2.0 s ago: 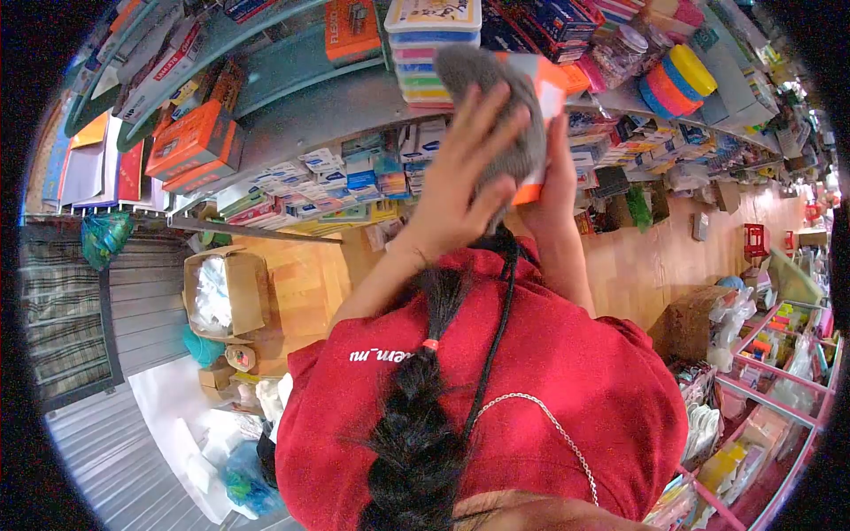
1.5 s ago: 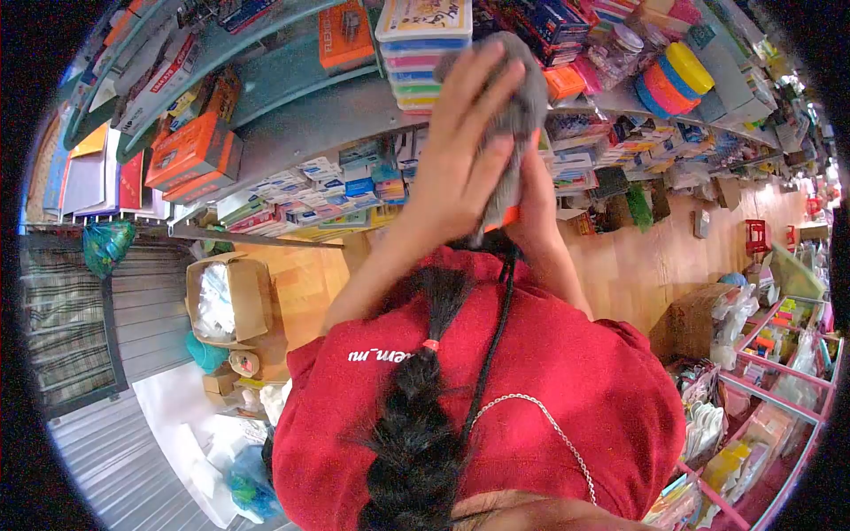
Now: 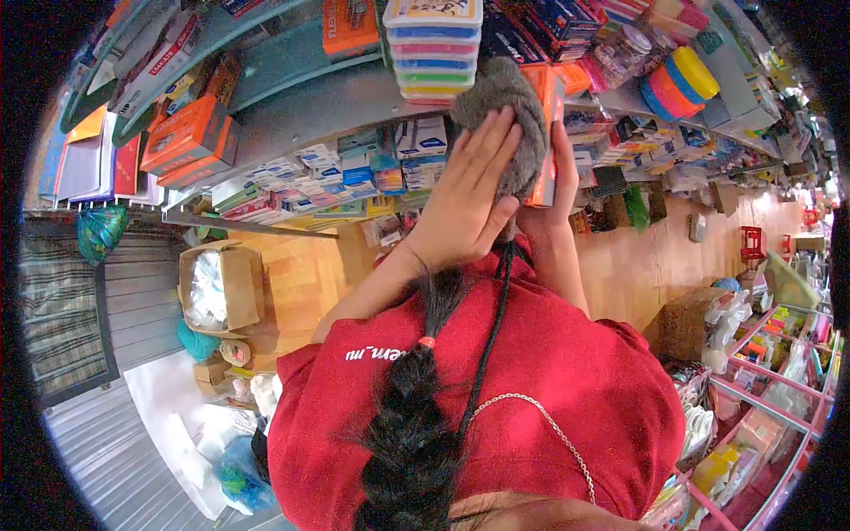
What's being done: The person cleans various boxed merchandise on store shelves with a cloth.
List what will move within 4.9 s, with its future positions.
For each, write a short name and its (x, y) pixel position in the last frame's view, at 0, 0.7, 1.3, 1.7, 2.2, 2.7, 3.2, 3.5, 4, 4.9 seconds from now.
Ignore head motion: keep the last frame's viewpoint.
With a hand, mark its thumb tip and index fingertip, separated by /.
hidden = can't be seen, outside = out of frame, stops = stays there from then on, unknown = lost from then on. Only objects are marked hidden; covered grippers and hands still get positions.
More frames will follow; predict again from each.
gray cleaning cloth: (507, 122) (512, 102) (502, 114) (499, 119) (525, 108) (480, 110) (397, 162) (404, 169) (447, 164) (414, 142)
small orange Flexio battery box: (542, 135) (511, 185) (521, 158) (498, 197) (512, 181) (454, 166) (324, 160) (389, 183) (417, 190) (387, 180)
left hand: (514, 196)/(518, 126) (510, 114)/(501, 31) (495, 152)/(492, 82) (499, 125)/(501, 51) (466, 223)/(405, 110) (420, 188)/(434, 153) (300, 161)/(344, 125) (356, 153)/(396, 125) (375, 165)/(409, 156) (339, 133)/(374, 108)
right hand: (567, 124)/(524, 100) (544, 146)/(501, 122) (551, 139)/(503, 120) (528, 151)/(481, 127) (571, 146)/(514, 111) (436, 190)/(443, 151) (496, 198)/(503, 90) (400, 176)/(386, 113) (441, 93)/(412, 97) (397, 98)/(373, 44)

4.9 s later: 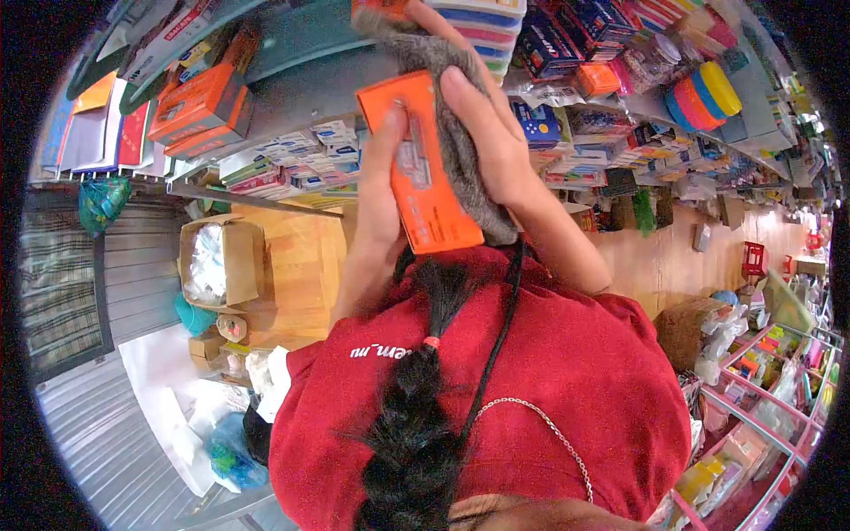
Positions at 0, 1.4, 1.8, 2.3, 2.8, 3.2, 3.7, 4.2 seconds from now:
gray cleaning cloth: (458, 126) (584, 153) (617, 134) (615, 98) (600, 66) (584, 81) (311, 152) (237, 164)
small orange Flexio battery box: (418, 162) (533, 89) (592, 66) (584, 44) (560, 17) (552, 9) stops
left hand: (375, 109)/(411, 86) (511, 36)/(532, 41) (586, 31)/(573, 38) (610, 72)/(543, 25) (602, 125)/(557, 54) (495, 176)/(521, 143) (130, 161)/(139, 145) (151, 133)/(167, 126)
right hand: (449, 78)/(420, 20) (551, 170)/(588, 114) (608, 117)/(630, 96) (599, 92)/(621, 74) (569, 56)/(606, 44) (584, 54)/(611, 65) (288, 111)/(292, 78) (203, 131)/(236, 75)

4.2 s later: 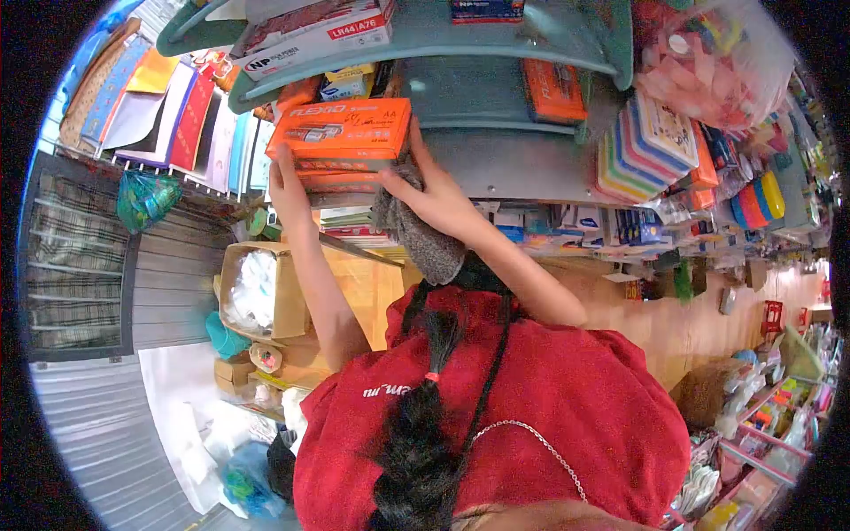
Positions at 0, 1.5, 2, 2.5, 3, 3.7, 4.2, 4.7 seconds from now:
gray cleaning cloth: (418, 228) (581, 245) (586, 249) (577, 246) (565, 245) (557, 211) (567, 211) (550, 203)
stack of orange Flexio battery boxes: (343, 143) (546, 146) (548, 145) (548, 145) (546, 149) (540, 148) stops
large orange Flexio AA battery box: (554, 90) (554, 90) (556, 90) (484, 75) (444, 88) (416, 107) (412, 126) (363, 189)
left hand: (276, 149)/(288, 144) (444, 76)/(454, 91) (559, 62)/(555, 63) (465, 39)/(470, 46) (433, 62)/(445, 65) (397, 99)/(412, 100) (373, 123)/(398, 123) (313, 202)/(330, 196)
right hand: (383, 177)/(418, 120) (583, 192)/(603, 166) (594, 207)/(624, 176) (587, 204)/(621, 176) (578, 202)/(618, 178) (549, 186)/(568, 151) (567, 187)/(573, 149) (547, 172)/(555, 148)

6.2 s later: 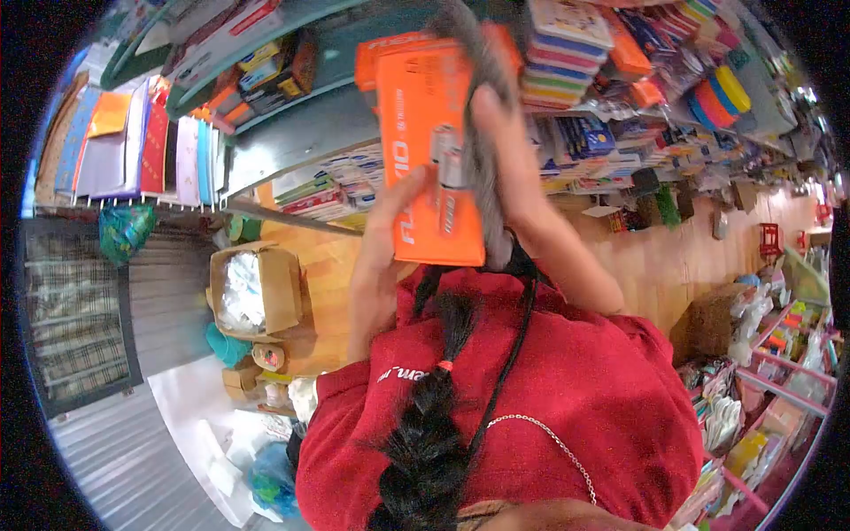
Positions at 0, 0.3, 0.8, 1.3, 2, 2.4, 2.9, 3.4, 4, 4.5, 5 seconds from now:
gray cleaning cloth: (485, 139) (606, 174) (600, 211) (611, 239) (616, 165) (624, 160) (599, 192) (559, 245) (604, 250) (592, 279) (592, 269)
large orange Flexio AA battery box: (432, 157) (529, 181) (550, 171) (578, 201) (575, 216) (575, 252) (574, 226) (545, 189) (584, 188) (588, 180) (596, 185)
left hand: (414, 172)/(426, 159) (518, 193)/(515, 172) (523, 176)/(532, 166) (597, 235)/(549, 156) (588, 235)/(571, 207) (588, 268)/(567, 203) (569, 246)/(556, 198) (556, 202)/(521, 152) (586, 266)/(570, 165) (582, 311)/(544, 163) (580, 274)/(500, 187)
right hand: (476, 102)/(474, 46) (620, 126)/(619, 65) (612, 179)/(579, 167) (640, 199)/(593, 191) (641, 130)/(610, 103) (651, 156)/(627, 134) (623, 168)/(584, 144) (574, 192)/(525, 183) (633, 181)/(578, 159) (613, 199)/(569, 177) (616, 211)/(583, 191)

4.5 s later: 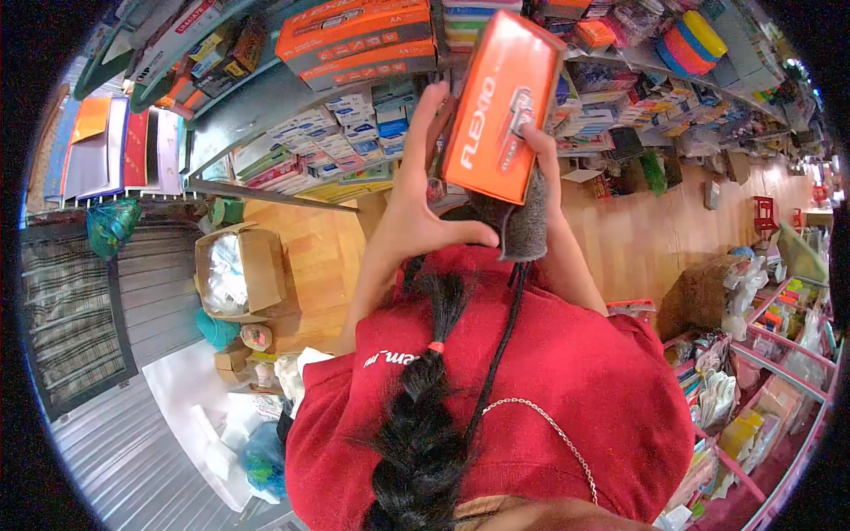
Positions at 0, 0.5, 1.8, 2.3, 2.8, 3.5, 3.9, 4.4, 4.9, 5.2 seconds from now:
gray cleaning cloth: (521, 219) (517, 207) (465, 237) (394, 196) (450, 183) (486, 171) (481, 135) (499, 121) (514, 184) (506, 192)
large orange Flexio AA battery box: (505, 109) (510, 112) (501, 143) (511, 151) (509, 158) (530, 162) (519, 165) (526, 167) (566, 162) (571, 161)
left hand: (498, 251)/(426, 88) (507, 214)/(405, 127) (422, 218)/(438, 171) (380, 201)/(388, 166) (477, 211)/(454, 142) (499, 220)/(504, 151) (489, 185)/(495, 110) (490, 149)/(510, 87) (537, 256)/(526, 176) (539, 233)/(522, 180)
right hand: (531, 124)/(487, 111) (534, 136)/(503, 123) (517, 140)/(518, 118) (542, 128)/(519, 126) (533, 133)/(508, 132) (540, 142)/(523, 134) (538, 139)/(522, 134) (547, 138)/(525, 133) (591, 145)/(565, 125) (589, 148)/(564, 131)

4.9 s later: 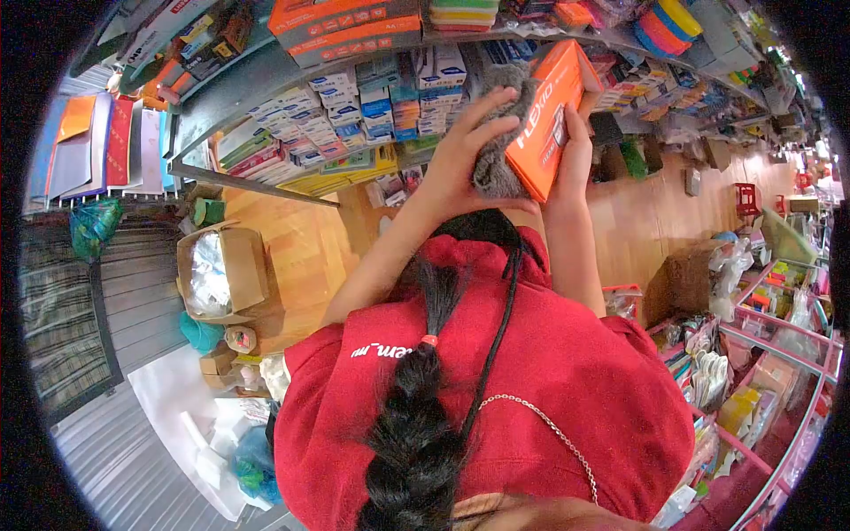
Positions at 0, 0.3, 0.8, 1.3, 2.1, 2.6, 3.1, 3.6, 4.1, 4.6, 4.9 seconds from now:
gray cleaning cloth: (502, 133) (495, 135) (501, 138) (477, 122) (263, 77) (245, 34) (244, 13) (258, 68) (283, 85) (303, 88) (300, 90)
large orange Flexio AA battery box: (550, 119) (554, 119) (559, 117) (547, 108) (418, 6) outside outside stops
left hand: (528, 208)/(514, 120) (530, 176)/(510, 122) (535, 189)/(506, 128) (513, 152)/(468, 98) (296, 64)/(248, 38) (275, 41)/outside (258, 21)/outside (258, 80)/(251, 41) (209, 25)/(163, 51) (214, 22)/(175, 44) (207, 33)/(169, 53)
right hand: (573, 104)/(547, 88) (571, 107)/(547, 94) (586, 103)/(557, 88) (569, 94)/(538, 80) outside outside outside/(366, 12) (276, 33)/(268, 38) (304, 45)/(285, 53) (325, 46)/(309, 52) (320, 49)/(304, 53)

